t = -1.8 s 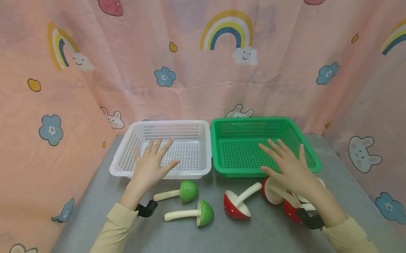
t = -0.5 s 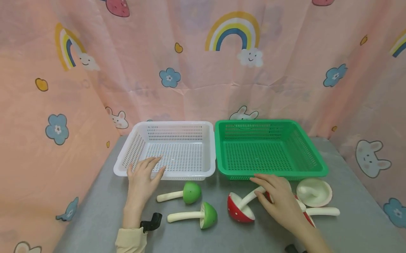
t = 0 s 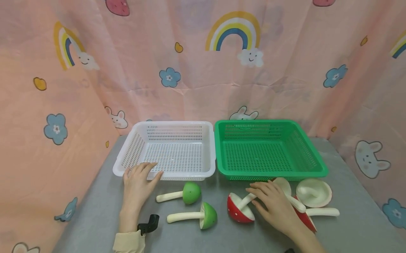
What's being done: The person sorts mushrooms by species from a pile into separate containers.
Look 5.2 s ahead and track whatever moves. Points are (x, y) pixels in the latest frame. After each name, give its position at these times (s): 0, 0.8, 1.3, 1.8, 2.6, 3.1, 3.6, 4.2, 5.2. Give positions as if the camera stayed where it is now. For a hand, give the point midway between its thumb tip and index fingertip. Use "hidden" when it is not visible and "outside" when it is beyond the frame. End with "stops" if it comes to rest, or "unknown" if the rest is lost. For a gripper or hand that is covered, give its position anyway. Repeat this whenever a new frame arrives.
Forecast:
red-capped toy mushroom: (244, 204) (243, 204) (242, 203) (240, 200) (221, 177) (204, 164) (194, 159) (190, 164) (194, 163)
right hand: (254, 194) (252, 199) (251, 198) (248, 195) (232, 173) (215, 161) (206, 153) (201, 157) (219, 164)

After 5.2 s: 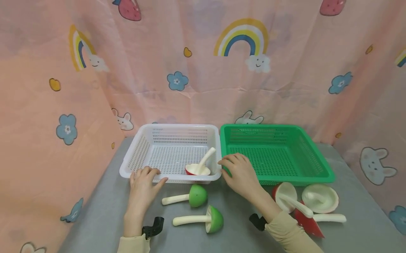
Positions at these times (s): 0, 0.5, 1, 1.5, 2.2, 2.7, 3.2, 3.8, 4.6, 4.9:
red-capped toy mushroom: (289, 199) (289, 199) (289, 199) (286, 199) (284, 198) (279, 199) (265, 198) (234, 179) (198, 154) (193, 151)
right hand: (225, 167) (249, 183) (274, 195) (290, 200) (296, 202) (290, 203) (276, 201) (247, 180) (212, 152) (205, 149)

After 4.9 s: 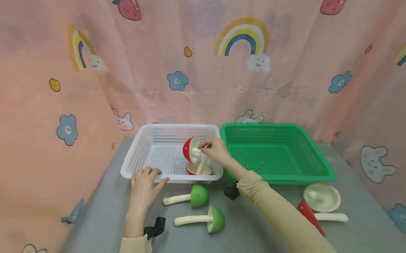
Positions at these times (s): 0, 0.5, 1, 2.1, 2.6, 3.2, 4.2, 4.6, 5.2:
red-capped toy mushroom: (194, 150) (192, 153) (193, 151) (176, 146) stops
red-capped toy mushroom: (321, 197) (321, 197) (321, 197) (321, 197) (321, 197) (321, 197) (325, 195) (339, 195) (319, 199)
right hand: (206, 149) (201, 151) (204, 150) (250, 166) (283, 179) (311, 194) (333, 188) (352, 183) (331, 179)

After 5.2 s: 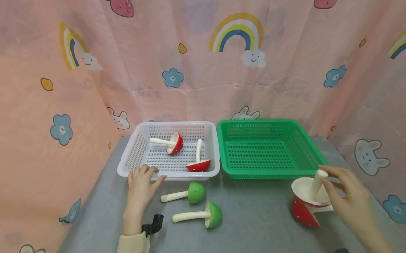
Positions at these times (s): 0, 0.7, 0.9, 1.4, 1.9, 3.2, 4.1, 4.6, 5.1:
red-capped toy mushroom: (313, 193) (255, 180) (240, 175) (212, 160) (194, 155) (156, 163) stops
right hand: (324, 173) (267, 160) (253, 153) (228, 138) (209, 134) (192, 148) (235, 162) (261, 172) (286, 185)

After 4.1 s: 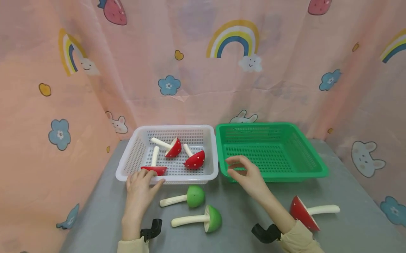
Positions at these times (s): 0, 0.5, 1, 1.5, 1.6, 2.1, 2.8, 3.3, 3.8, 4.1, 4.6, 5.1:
red-capped toy mushroom: (309, 212) (309, 212) (309, 212) (309, 212) (309, 212) (308, 212) (310, 212) (301, 208) (287, 201) (276, 197) (244, 178) (210, 164)
right hand: (233, 165) (259, 174) (284, 187) (309, 197) (311, 198) (315, 208) (316, 212) (306, 207) (292, 200) (279, 193) (252, 174) (219, 161)

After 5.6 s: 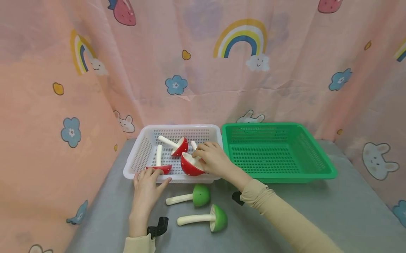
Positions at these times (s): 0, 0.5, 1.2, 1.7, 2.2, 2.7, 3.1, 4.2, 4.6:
green-capped toy mushroom: (210, 218) (210, 218) (210, 218) (210, 218) (210, 218) (210, 218) (210, 218) (209, 218) (219, 212)
left hand: (174, 178) (174, 178) (174, 177) (174, 176) (184, 176) (203, 189) (211, 211) (208, 216) (217, 211)
right hand: (202, 159) (195, 160) (204, 159) (220, 159) (244, 162) (270, 164) (291, 168) (303, 175) (304, 175)

